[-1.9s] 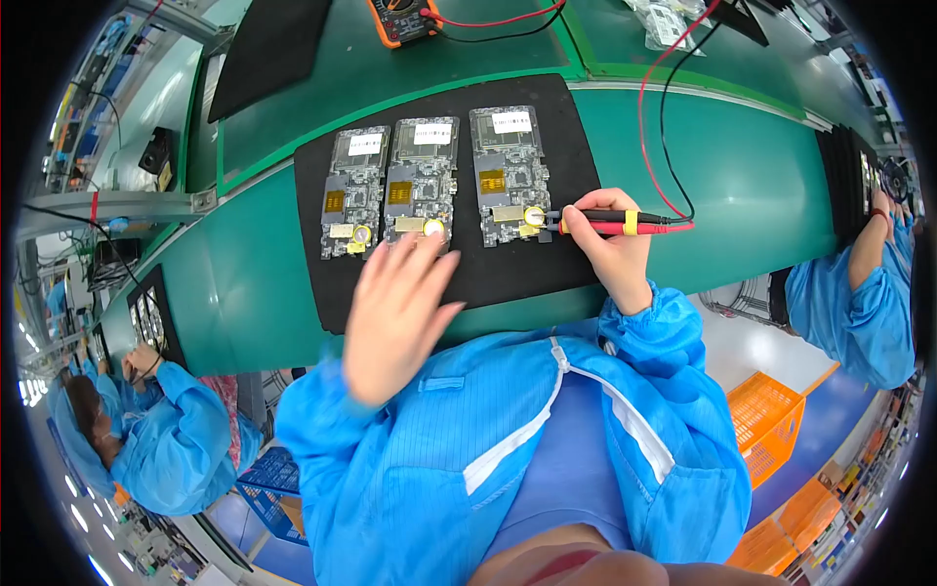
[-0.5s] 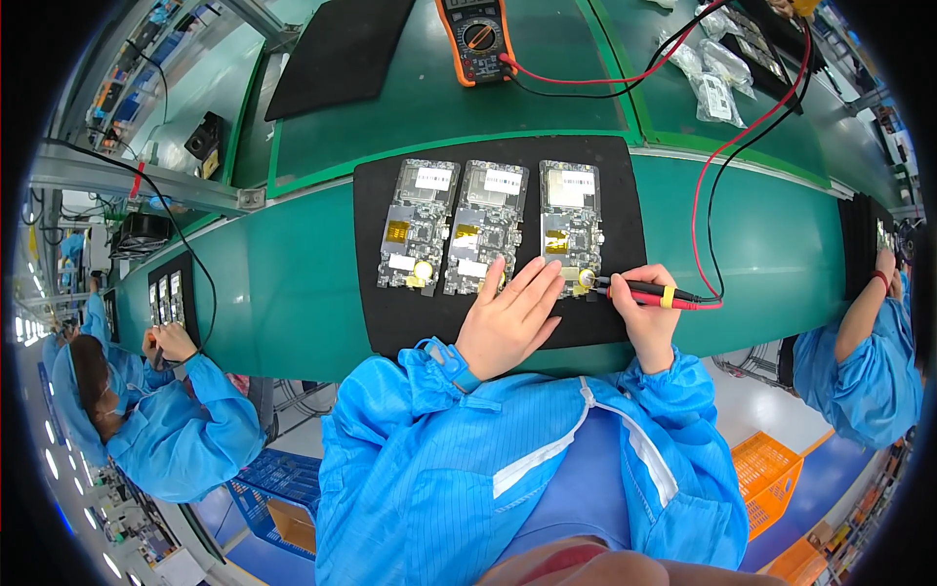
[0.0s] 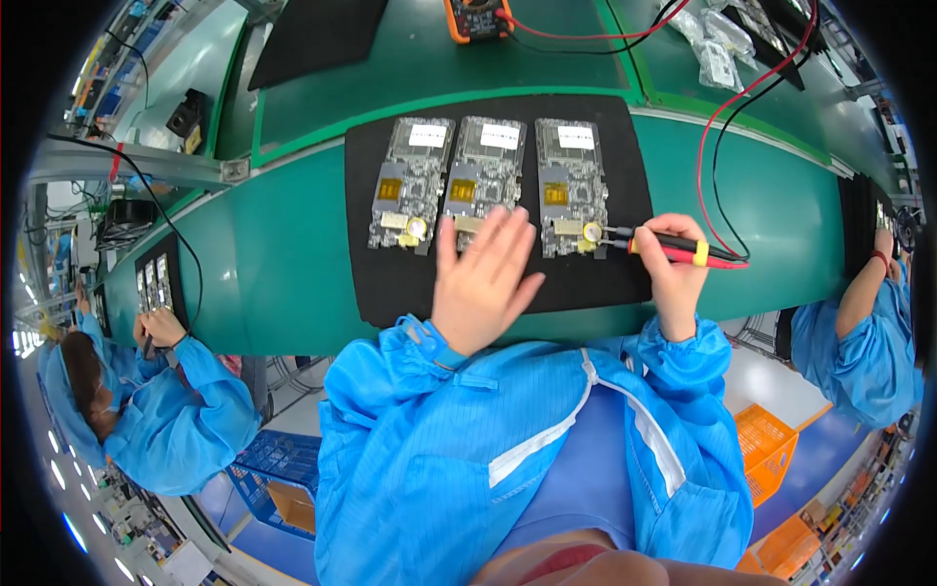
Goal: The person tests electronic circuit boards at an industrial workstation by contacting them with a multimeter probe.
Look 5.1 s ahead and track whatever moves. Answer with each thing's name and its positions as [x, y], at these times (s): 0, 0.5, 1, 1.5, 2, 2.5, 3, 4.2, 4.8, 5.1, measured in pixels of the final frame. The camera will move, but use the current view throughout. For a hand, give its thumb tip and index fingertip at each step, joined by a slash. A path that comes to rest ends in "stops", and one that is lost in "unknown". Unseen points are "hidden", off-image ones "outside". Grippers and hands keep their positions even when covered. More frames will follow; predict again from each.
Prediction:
red and black multimeter probes taped together: [682, 249] [579, 248] [572, 254] [568, 259] [564, 265] [577, 263] [529, 248] [502, 238] stops
left hand: [531, 278]/[529, 227] [500, 283]/[488, 230] [499, 283]/[488, 231] [498, 281]/[487, 233] [497, 282]/[485, 237] [456, 254]/[408, 203] [446, 275]/[410, 228] [438, 270]/[417, 225] [393, 264]/[355, 233] [387, 263]/[356, 231]
right hand: [636, 234]/[649, 226] [528, 252]/[540, 228] [519, 255]/[532, 233] [517, 256]/[532, 236] [518, 261]/[532, 241] [520, 261]/[534, 238] [477, 262]/[486, 236] [457, 249]/[468, 228] [450, 257]/[460, 232] [451, 258]/[460, 234]

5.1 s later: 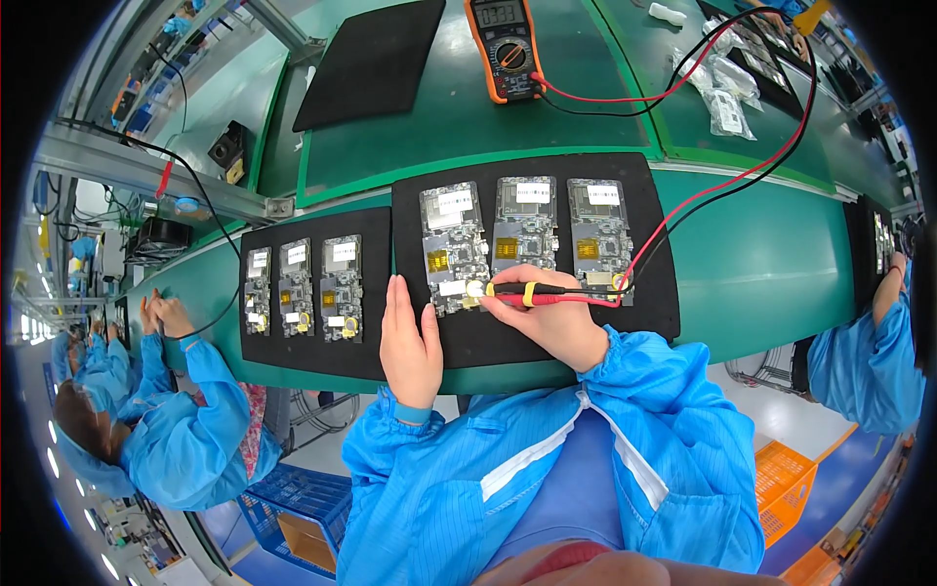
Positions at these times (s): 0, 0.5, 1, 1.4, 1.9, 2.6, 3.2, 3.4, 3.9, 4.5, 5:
red and black multimeter probes taped together: [536, 293] [714, 317] [752, 331] [819, 321] [820, 330] [766, 326] [689, 274] [692, 272] [674, 283] [667, 279] [666, 277]
black foam tray with three circuit boards: [531, 255] [531, 255] [584, 252] [737, 259] [757, 238] stops
left hand: [429, 309]/[399, 278] [410, 311]/[380, 276] [462, 340]/[443, 283] [681, 327]/[672, 256] [735, 390]/[770, 377] outside [603, 343]/[610, 306] [610, 345]/[613, 303] [596, 333]/[600, 295] stops
right hand: [489, 306]/[498, 284] [706, 299]/[686, 301] [756, 309]/[734, 329] [823, 304]/[813, 321] [826, 309]/[807, 321] [761, 303]/[744, 320] [686, 255]/[668, 263] [662, 261]/[668, 258] [637, 268]/[646, 267] [631, 267]/[638, 265] [628, 267]/[637, 268]

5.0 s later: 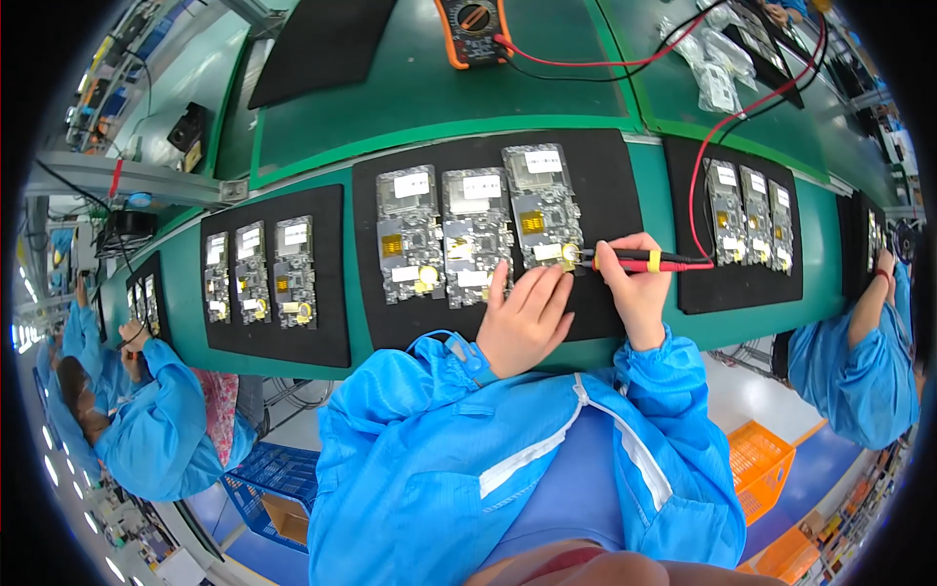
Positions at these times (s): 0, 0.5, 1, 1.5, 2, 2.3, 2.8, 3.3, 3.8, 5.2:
red and black multimeter probes taped together: [641, 261] [640, 257] [655, 259] [577, 288] [574, 296] [573, 301] [570, 300] [569, 299] [576, 295] [501, 286]
left hand: [565, 318]/[569, 279] [563, 316]/[571, 285] [521, 306]/[511, 268] [501, 307]/[491, 270] [502, 306]/[491, 269] [500, 311]/[490, 274] [499, 310]/[491, 276] [498, 310]/[490, 276] [442, 309]/[417, 271] [442, 313]/[419, 278]
right hand: [599, 248]/[609, 249] [599, 243]/[609, 245] [607, 248]/[615, 239] [528, 293]/[537, 272] [525, 296]/[537, 277] [523, 301]/[537, 281] [520, 300]/[535, 283] [521, 299]/[534, 282] [518, 299]/[530, 276] [452, 293]/[463, 270]

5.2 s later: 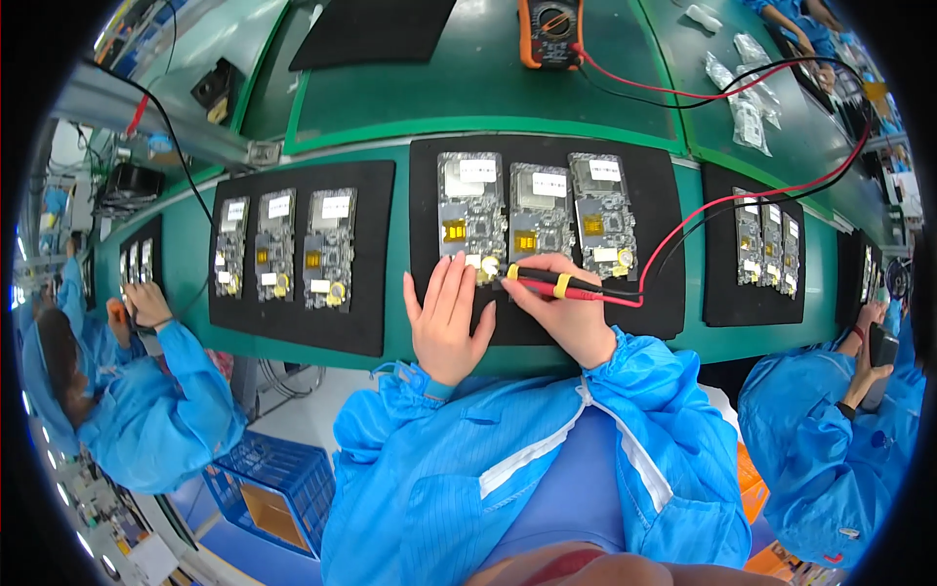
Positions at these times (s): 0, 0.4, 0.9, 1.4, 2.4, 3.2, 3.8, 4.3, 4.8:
red and black multimeter probes taped together: [559, 284] [555, 283] [555, 281] [685, 314] [789, 288] [783, 253] [713, 296] [709, 305] [705, 302]
black foam tray with three circuit boards: [545, 237] [545, 237] [545, 237] [545, 237] [700, 228] [754, 245] [762, 243] stops
left hand: [487, 307]/[471, 269] [480, 302]/[454, 262] [462, 287]/[428, 249] [422, 267]/[386, 228] [631, 278]/[617, 195] [693, 297]/[689, 239] [607, 330]/[626, 295] [627, 340]/[647, 294] [623, 337]/[644, 292]
right hand: [509, 287]/[522, 264] [506, 286]/[519, 263] [508, 289]/[519, 265] [677, 306]/[673, 310] [790, 280]/[785, 284] [779, 248]/[776, 249] [690, 277]/[687, 282] [683, 285]/[689, 290] [678, 283]/[684, 287]

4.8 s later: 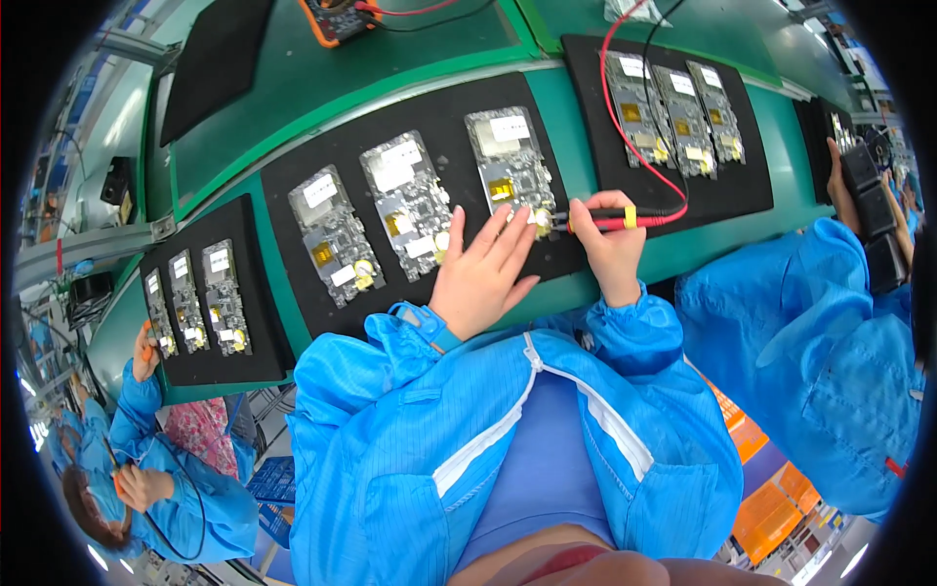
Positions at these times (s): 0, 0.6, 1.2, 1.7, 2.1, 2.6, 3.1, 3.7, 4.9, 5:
red and black multimeter probes taped together: [616, 218] [620, 219] [632, 220] [536, 232] [535, 237] [531, 239] [530, 243] [524, 238] [441, 262] [440, 263]
left hand: [530, 281]/[533, 228] [538, 281]/[538, 229] [525, 284]/[521, 228] [463, 286]/[442, 234] [463, 286]/[446, 236] [462, 284]/[445, 235] [461, 284]/[446, 239] [419, 283]/[387, 240] [392, 297]/[361, 260] unknown
right hand: [574, 205]/[585, 208] [579, 206]/[593, 210] [586, 207]/[598, 207] [485, 239]/[496, 219] [483, 241]/[494, 226] [480, 240]/[493, 230] [477, 242]/[491, 234] [465, 254]/[479, 233] [395, 278]/[402, 255] [394, 280]/[403, 257]

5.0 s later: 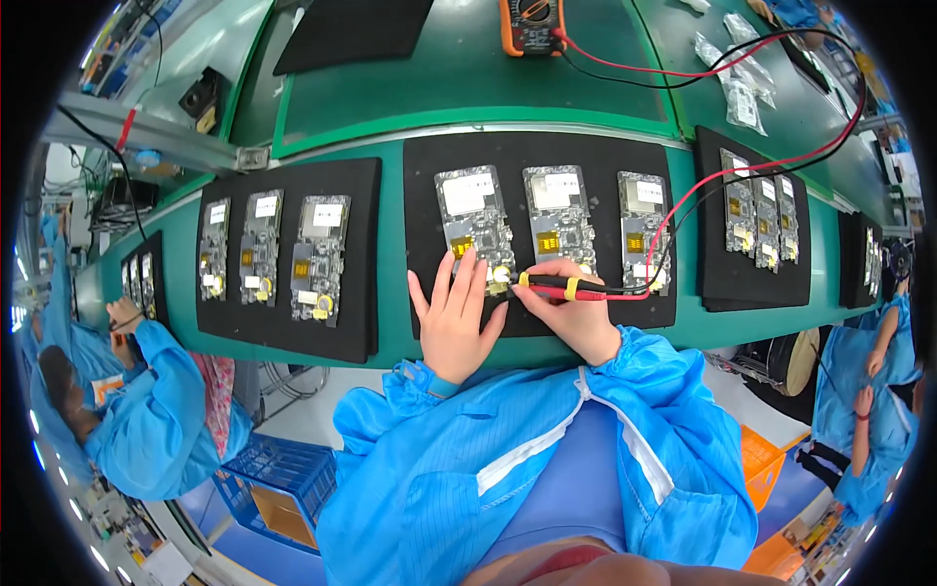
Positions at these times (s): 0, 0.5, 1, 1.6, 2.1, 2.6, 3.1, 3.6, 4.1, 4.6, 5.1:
red and black multimeter probes taped together: [567, 287] [563, 284] [569, 286] [672, 295] [685, 298] [813, 292] [815, 295] [692, 318] [657, 302] [658, 290] [715, 295]
black foam tray with three circuit boards: [546, 230] [546, 230] [546, 230] [550, 232] [553, 230] [735, 232] [749, 217] [772, 229] stops
stack of black foam trays with circuit boards: [280, 256] [280, 256] [280, 256] [280, 256] [280, 256] [280, 256] [280, 256] [280, 256] [302, 240] [487, 227] [557, 224]
right hand: [517, 292]/[530, 272] [514, 289]/[527, 269] [526, 297]/[536, 277] [662, 299]/[658, 297] [681, 294]/[673, 270] [816, 279]/[804, 288] [818, 277]/[806, 271] [672, 309]/[674, 320] [635, 297]/[632, 312] [643, 277]/[641, 306] [703, 275]/[686, 294]

